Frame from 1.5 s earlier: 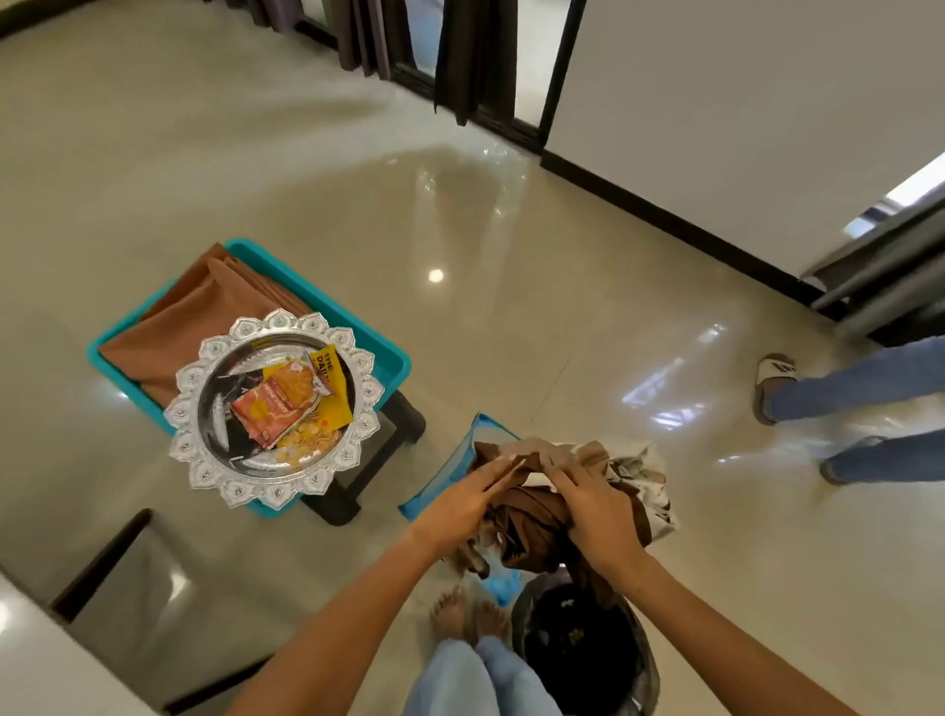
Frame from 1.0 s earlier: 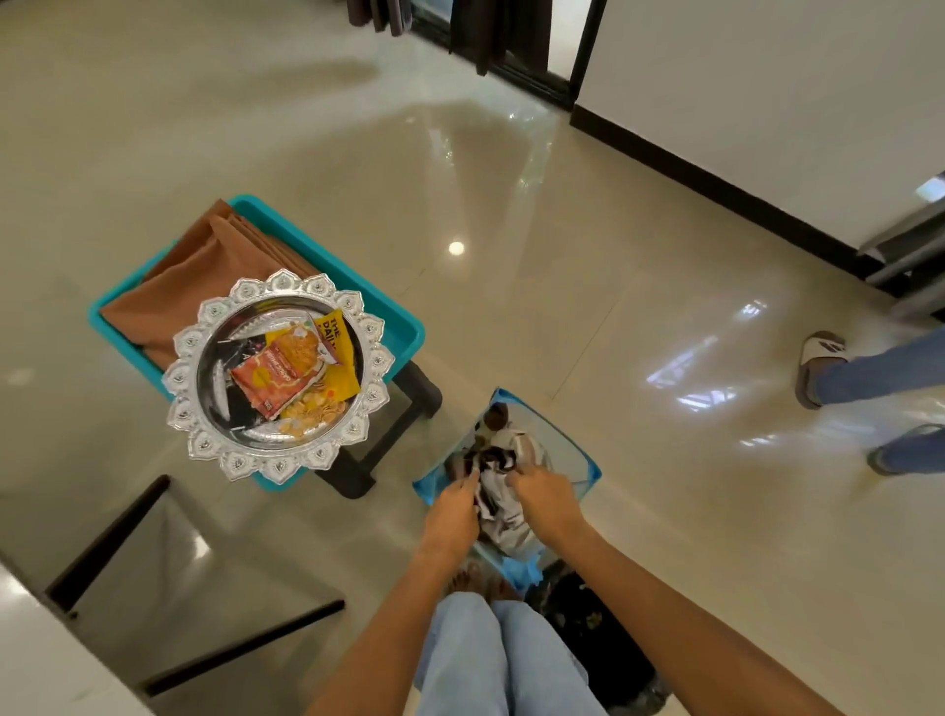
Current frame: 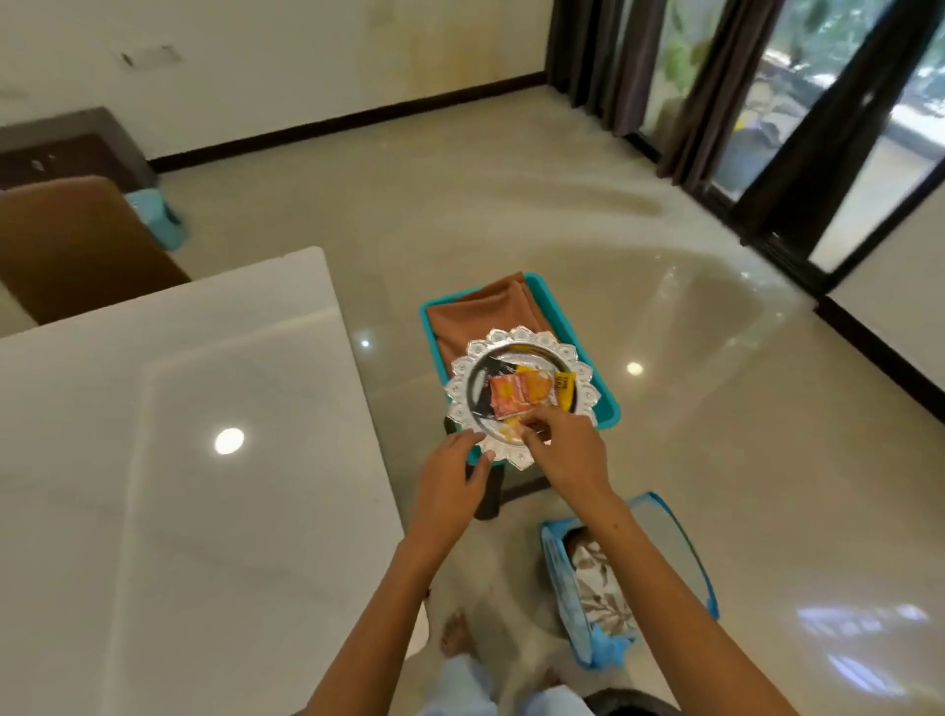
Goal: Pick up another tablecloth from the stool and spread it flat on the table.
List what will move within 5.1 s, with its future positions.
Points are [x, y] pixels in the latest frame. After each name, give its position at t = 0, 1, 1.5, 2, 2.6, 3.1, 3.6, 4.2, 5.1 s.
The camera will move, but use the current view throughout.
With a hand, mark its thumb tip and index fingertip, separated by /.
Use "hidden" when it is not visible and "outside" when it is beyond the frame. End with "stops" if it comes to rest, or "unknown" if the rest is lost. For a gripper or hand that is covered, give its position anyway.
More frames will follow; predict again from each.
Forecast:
plain orange-brown tablecloth: [484, 314] [484, 314] [484, 314] [484, 314] [481, 322] [482, 313] [481, 291] [494, 256] [408, 120]
left hand: [490, 451]/[487, 430] [444, 306]/[442, 305] [460, 297]/[455, 294] [469, 315]/[464, 300] [451, 310]/[425, 292] [469, 289]/[466, 284] [461, 285]/[461, 280] [467, 256]/[462, 241] [354, 131]/[349, 126]
right hand: [521, 424]/[521, 420] [485, 294]/[488, 297] [503, 297]/[512, 278] [489, 311]/[474, 280] [467, 309]/[466, 308] [473, 312]/[452, 288] [483, 285]/[483, 291] [477, 230]/[477, 239] [359, 19]/[355, 34]

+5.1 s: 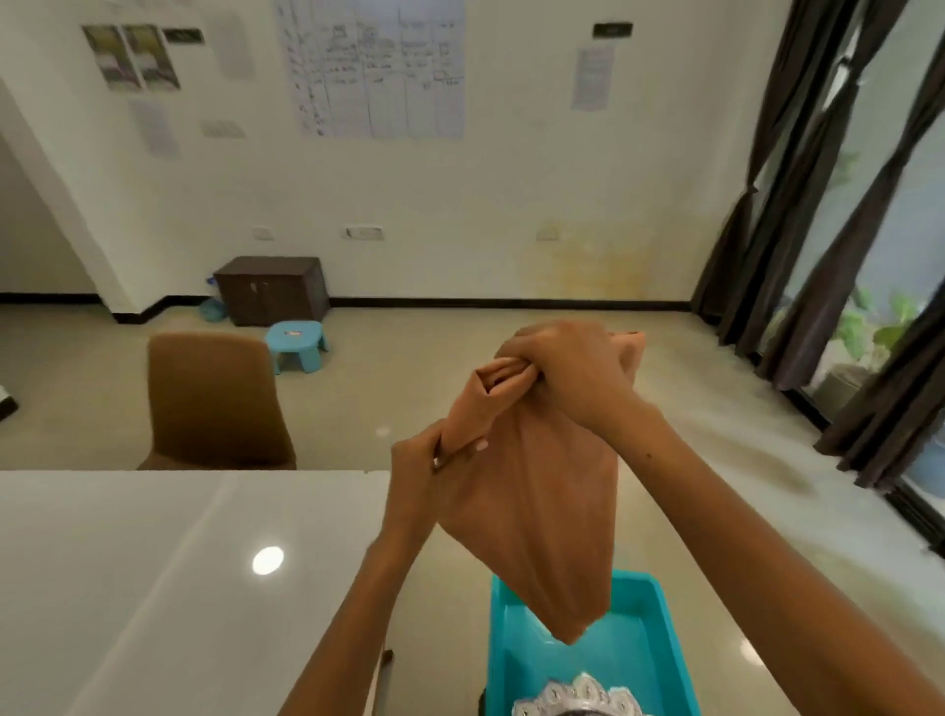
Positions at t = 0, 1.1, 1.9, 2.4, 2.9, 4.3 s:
plain orange-brown tablecloth: [539, 480] outside outside outside outside outside
left hand: [470, 450]/[466, 450] outside outside outside outside outside
right hand: [515, 363]/[504, 371] outside outside outside outside outside

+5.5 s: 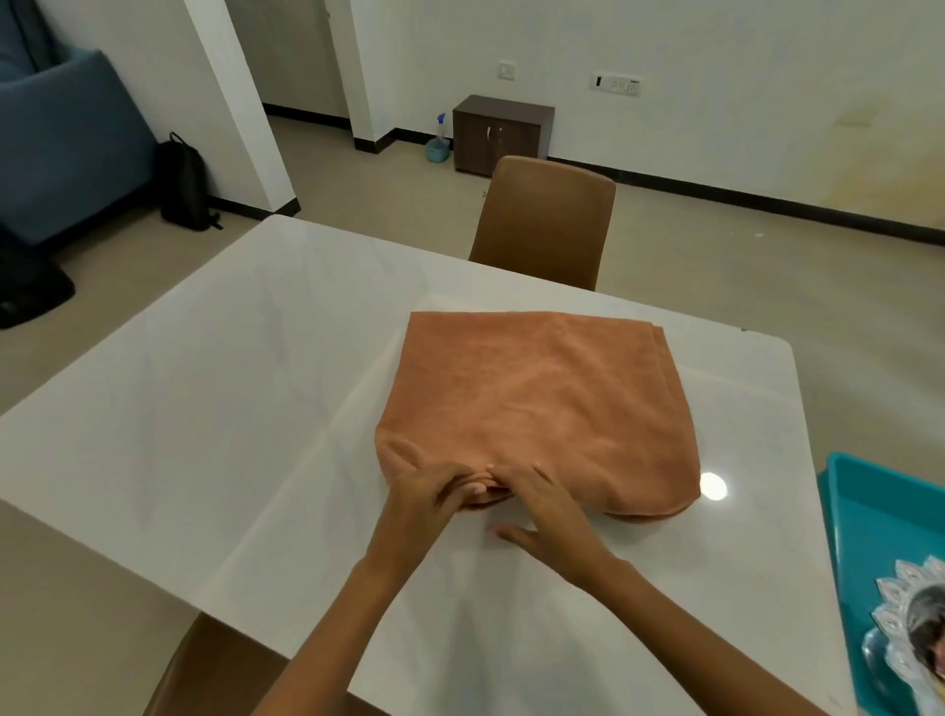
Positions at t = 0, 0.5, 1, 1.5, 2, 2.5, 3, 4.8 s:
plain orange-brown tablecloth: [539, 406] [554, 433] [553, 440] [544, 450] [547, 444] [559, 434] [538, 436] [497, 423]
left hand: [480, 483]/[480, 472] [510, 451]/[495, 402] [482, 471]/[512, 474] [464, 494]/[461, 472] [417, 450]/[426, 448] [365, 389]/[371, 372] [499, 470]/[476, 421] [429, 398]/[463, 329]
right hand: [485, 525]/[486, 466] [548, 416]/[546, 433] [521, 498]/[522, 464] [550, 497]/[567, 472] [545, 482]/[544, 479] [675, 431]/[673, 431] [577, 483]/[624, 407] [623, 435]/[664, 429]

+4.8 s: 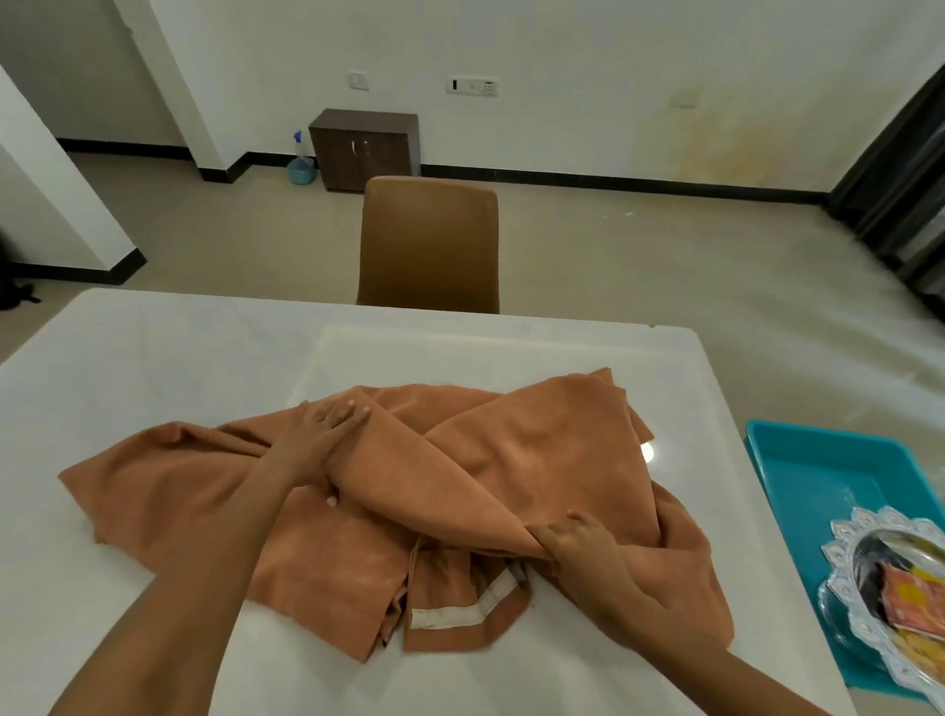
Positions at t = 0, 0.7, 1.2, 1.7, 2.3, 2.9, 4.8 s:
plain orange-brown tablecloth: [428, 509] [426, 504] [443, 369] [450, 563] [440, 559] [438, 558] [446, 573]
left hand: [337, 498]/[362, 401] [292, 396]/[306, 396] [192, 338]/[201, 299] [375, 605]/[342, 556] [473, 616]/[446, 564] [474, 615]/[447, 565] [484, 576]/[445, 550]
right hand: [575, 501]/[614, 477] [588, 481]/[589, 484] [633, 421]/[618, 418] [566, 643]/[561, 606] [584, 605]/[582, 566] [554, 441]/[564, 436] [498, 516]/[483, 478]

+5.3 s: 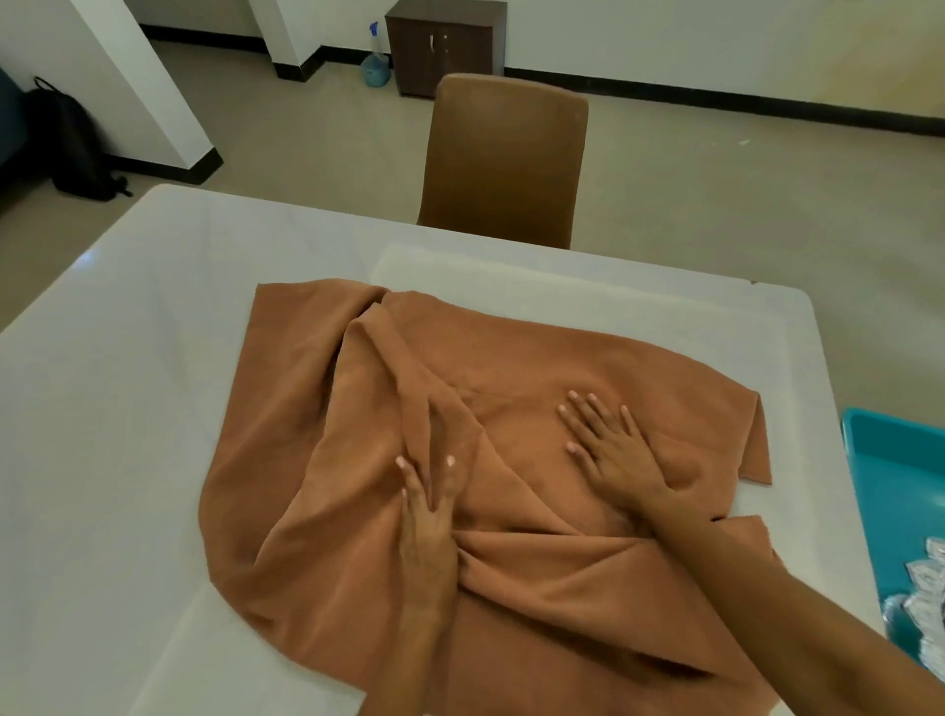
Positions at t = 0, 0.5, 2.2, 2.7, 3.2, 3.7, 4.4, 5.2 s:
plain orange-brown tablecloth: [480, 502] [522, 464] hidden hidden hidden [429, 494] [444, 606] outside
right hand: [573, 443]/[567, 404] [687, 504]/[741, 505] unknown

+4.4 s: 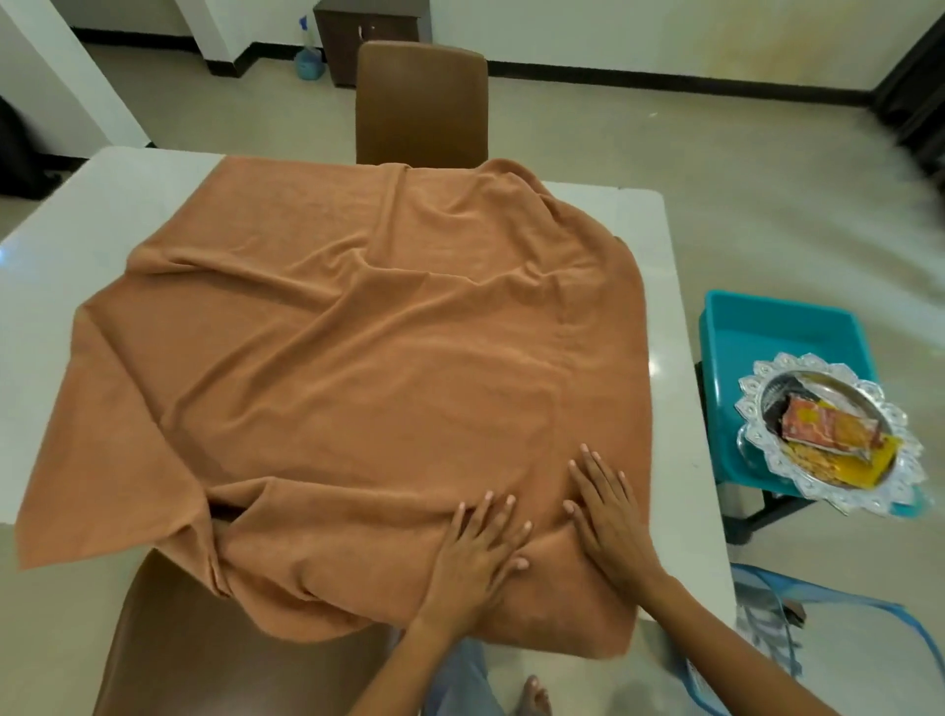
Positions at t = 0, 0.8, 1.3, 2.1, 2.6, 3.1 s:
plain orange-brown tablecloth: [376, 399] [386, 415] [352, 385] [354, 376] [336, 374] [342, 349]
left hand: [526, 571]/[529, 546] [481, 425]/[499, 411] [463, 353]/[469, 310] [345, 475]/[318, 449] [349, 472]/[326, 442] [358, 328]/[361, 306]
right hand: [569, 502]/[573, 458] [583, 463]/[595, 421] [512, 344]/[488, 340] [415, 445]/[416, 399] [394, 414]/[392, 412] [498, 298]/[500, 290]

